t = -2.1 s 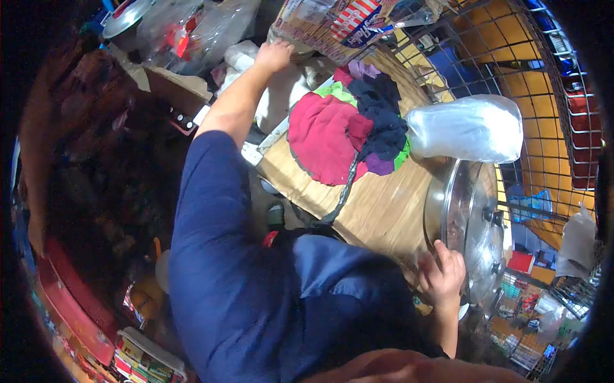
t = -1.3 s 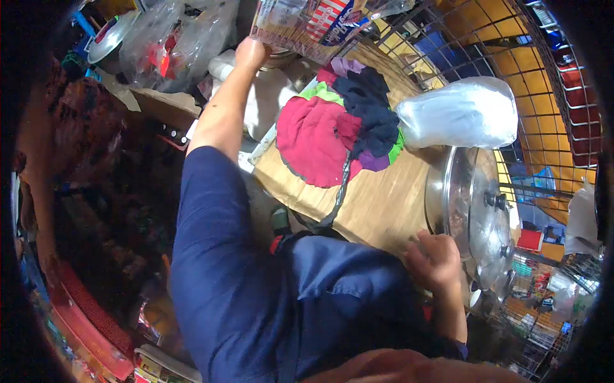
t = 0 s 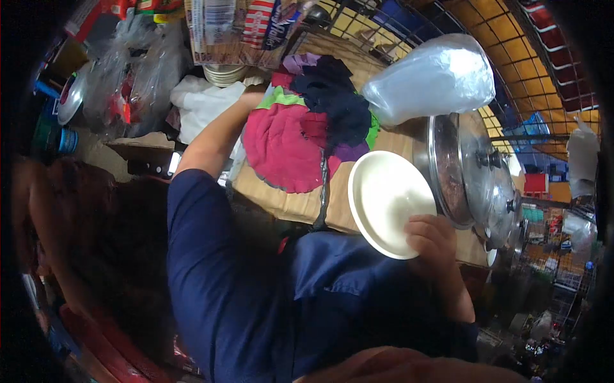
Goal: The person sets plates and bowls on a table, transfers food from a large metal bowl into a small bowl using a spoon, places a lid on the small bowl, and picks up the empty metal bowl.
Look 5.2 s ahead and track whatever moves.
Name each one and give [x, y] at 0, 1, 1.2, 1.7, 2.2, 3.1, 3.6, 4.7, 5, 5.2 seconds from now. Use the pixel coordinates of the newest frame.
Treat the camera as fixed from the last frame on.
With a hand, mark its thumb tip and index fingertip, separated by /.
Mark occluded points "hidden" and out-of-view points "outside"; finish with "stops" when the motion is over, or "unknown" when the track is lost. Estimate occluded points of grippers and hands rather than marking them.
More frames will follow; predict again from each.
small cream bowl: [391, 204] [513, 255] [514, 279] [488, 298] [494, 278] [502, 270] [506, 266] [496, 256] stops
cream floral-pattern plate: hidden [278, 152] [430, 244] [501, 284] [503, 285] [517, 283] [532, 248] stops
large metal bowl: hidden hidden [513, 253] [513, 253] [513, 253] [513, 253] [513, 253] [511, 255] [511, 257] [516, 266]
metal serving spoon: hidden hidden hidden hidden [507, 264] [507, 264] [507, 264] [509, 267] [508, 269] [512, 278]
left hand: [278, 94]/[276, 89] [335, 229]/[332, 206] [436, 287]/[438, 272] [502, 299]/[505, 298] [503, 298]/[505, 297] [514, 289]/[516, 290] [504, 280]/[507, 278] [499, 266]/[498, 258] [500, 267]/[500, 259] [503, 264]/[503, 254]
right hand: [414, 239]/[416, 237] [513, 298]/[519, 299] [512, 301]/[515, 304] [490, 310]/[492, 312] [494, 295]/[498, 294] [520, 284]/[522, 276] [533, 252]/[532, 249] [516, 265]/[514, 261] [514, 269]/[512, 267] [518, 277]/[517, 276]

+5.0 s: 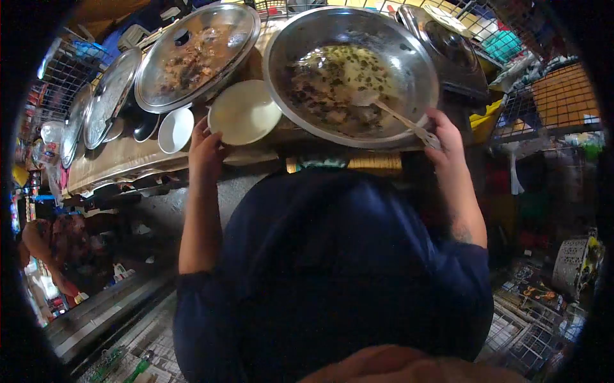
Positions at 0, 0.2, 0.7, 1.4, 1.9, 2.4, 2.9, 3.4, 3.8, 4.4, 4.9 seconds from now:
small cream bowl: [245, 112] [275, 101] hidden hidden [344, 90] [344, 90] [344, 90] [344, 90] [344, 90] [338, 90] [375, 93]
large metal bowl: [351, 77] [370, 80] [383, 103] [272, 141] [180, 161] hidden hidden hidden hidden [241, 201] [228, 193]
metal serving spoon: [394, 115] [424, 130] [442, 152] [353, 99] [231, 83] hidden hidden hidden hidden [265, 126] [253, 122]
round green cloth pot mat: hidden hidden hidden hidden [347, 47] [430, 140] [468, 206] hidden hidden hidden hidden
left hand: [221, 128]/[213, 113] [251, 112]/[245, 95] [300, 86]/[315, 83] [186, 217]/[197, 194] [145, 275]/[139, 256] unknown
right hand: [432, 106]/[424, 104] [459, 119]/[452, 117] [479, 145]/[474, 138] [405, 54]/[388, 61] [367, 62]/[364, 51] unknown

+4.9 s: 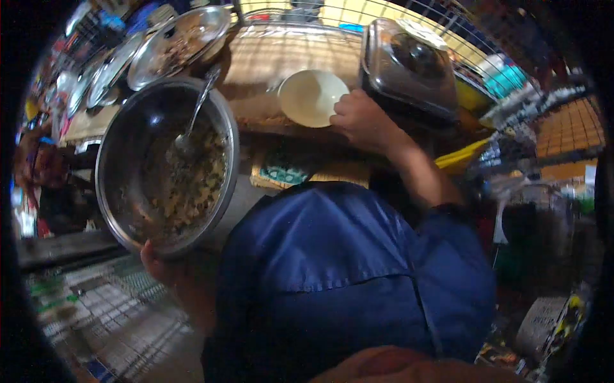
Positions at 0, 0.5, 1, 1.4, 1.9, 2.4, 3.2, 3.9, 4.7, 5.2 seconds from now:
small cream bowl: [313, 98] [325, 104] [313, 108] [478, 69] [463, 69] [435, 50] [337, 20] [381, 91] [425, 131] [425, 131]
cream floral-pattern plate: [422, 34] [422, 34] [422, 34] [422, 34] [422, 34] [393, 23] [282, 8] [275, 9] stops
large metal bowl: [167, 167] [166, 165] [166, 167] [168, 164] [171, 168] [160, 177] [152, 195] [212, 145] [306, 109] [411, 100]
metal serving spoon: [197, 110] [196, 108] [198, 110] [198, 106] [197, 107] [186, 111] [168, 130] [258, 79] [389, 94] [448, 113]
rectangular lidded steel serving dish: [411, 71] [411, 71] [411, 71] [411, 71] [404, 72] [370, 63] [267, 59] [247, 54] stops
left hand: [150, 243]/[151, 224] [143, 238]/[149, 223] [146, 240]/[155, 222] [153, 242]/[160, 223] [164, 266]/[161, 230] [150, 260]/[152, 242] [141, 274]/[143, 256] [157, 232]/[168, 215] [197, 166]/[209, 162] [332, 87]/[338, 97]
right hand: [345, 123]/[346, 119] [353, 108]/[366, 85] [350, 107]/[352, 88] [484, 86]/[478, 80] [464, 81]/[464, 79] [437, 62]/[440, 60] [354, 28]/[345, 27] [402, 82]/[397, 81] [478, 92]/[481, 88] [479, 120]/[480, 109]

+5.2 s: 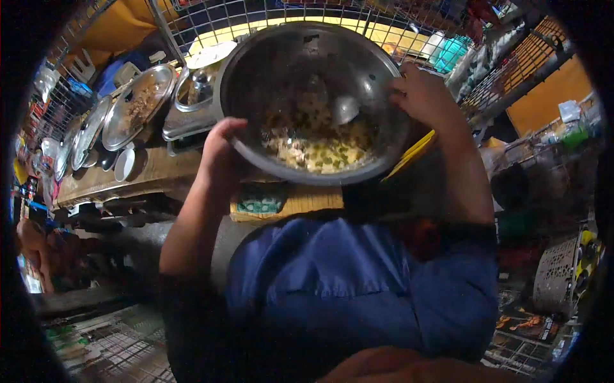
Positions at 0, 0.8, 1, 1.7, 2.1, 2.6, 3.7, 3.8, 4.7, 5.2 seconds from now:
large metal bowl: [312, 102] [325, 54] [326, 57] [321, 61] [318, 64] [321, 66] [314, 69] [317, 66] [326, 62] [321, 62]
metal serving spoon: [365, 101] [375, 55] [369, 53] [344, 87] [342, 93] [351, 86] [369, 106] [377, 91] [335, 76] [354, 90]
left hand: [240, 116]/[247, 123] [293, 69]/[299, 67] [293, 73]/[297, 69] [291, 72]/[292, 69] [283, 74]/[287, 73] [285, 75]/[288, 73] [283, 77]/[283, 74] [286, 75]/[287, 70] [295, 76]/[304, 73] [286, 78]/[288, 75]
right hand: [398, 95]/[396, 85] [390, 59]/[388, 55] [388, 54]/[385, 49] [358, 83]/[354, 78] [355, 89]/[352, 85] [378, 85]/[375, 81] [407, 105]/[400, 100] [403, 89]/[396, 82] [370, 65]/[358, 62] [373, 87]/[367, 81]

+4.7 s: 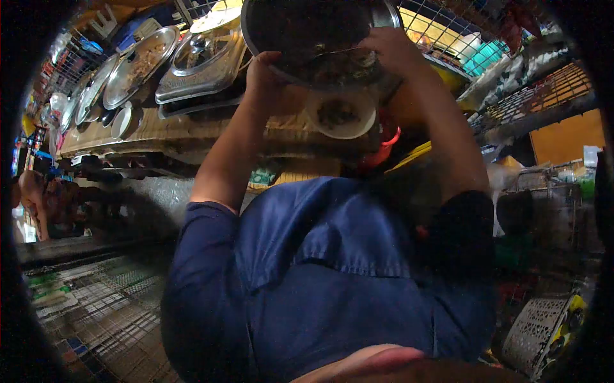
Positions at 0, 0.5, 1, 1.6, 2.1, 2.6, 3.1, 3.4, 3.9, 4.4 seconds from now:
metal serving spoon: [336, 52] [356, 71] [347, 70] [372, 92] [375, 46] [339, 71] [348, 69] [367, 92] [378, 46] [342, 67]
left hand: [280, 47]/[295, 45] [279, 49]/[284, 46] [281, 49]/[285, 46] [277, 51]/[283, 43] [276, 51]/[285, 47] [284, 49]/[298, 47] [278, 49]/[289, 45] [288, 52]/[297, 47] [280, 51]/[286, 47] [280, 51]/[281, 46]
right hand: [378, 45]/[364, 39] [378, 70]/[373, 63] [375, 75]/[370, 69] [407, 94]/[403, 89] [401, 57]/[400, 52] [358, 72]/[355, 65] [378, 74]/[374, 69] [405, 95]/[399, 90] [405, 62]/[400, 52] [362, 67]/[356, 61]

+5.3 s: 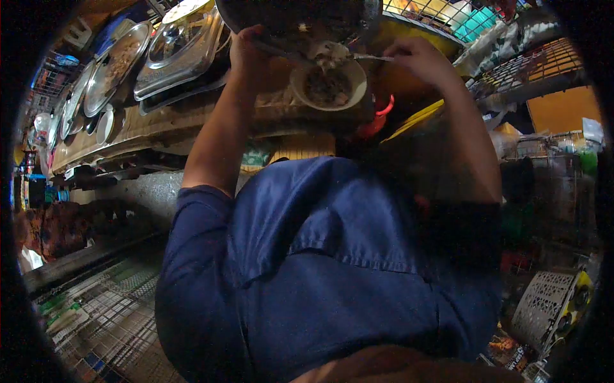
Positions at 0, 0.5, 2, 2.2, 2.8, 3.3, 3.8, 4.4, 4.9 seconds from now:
metal serving spoon: [355, 56] [367, 17] [370, 43] [364, 19] [322, 39] [333, 44] [358, 49] [359, 24] [329, 40]
left hand: [258, 26]/[263, 21] [257, 25]/[264, 20] [257, 26]/[253, 15] [259, 28]/[250, 17] [258, 28]/[251, 15] [256, 30]/[250, 19] [252, 25]/[263, 18] [257, 28]/[256, 16] [256, 28]/[249, 17]
right hand: [395, 57]/[388, 52] [404, 29]/[397, 19] [413, 44]/[402, 34] [393, 28]/[390, 20] [340, 37]/[338, 31] [373, 42]/[368, 35] [407, 51]/[400, 42] [380, 24]/[375, 17] [360, 40]/[357, 36]

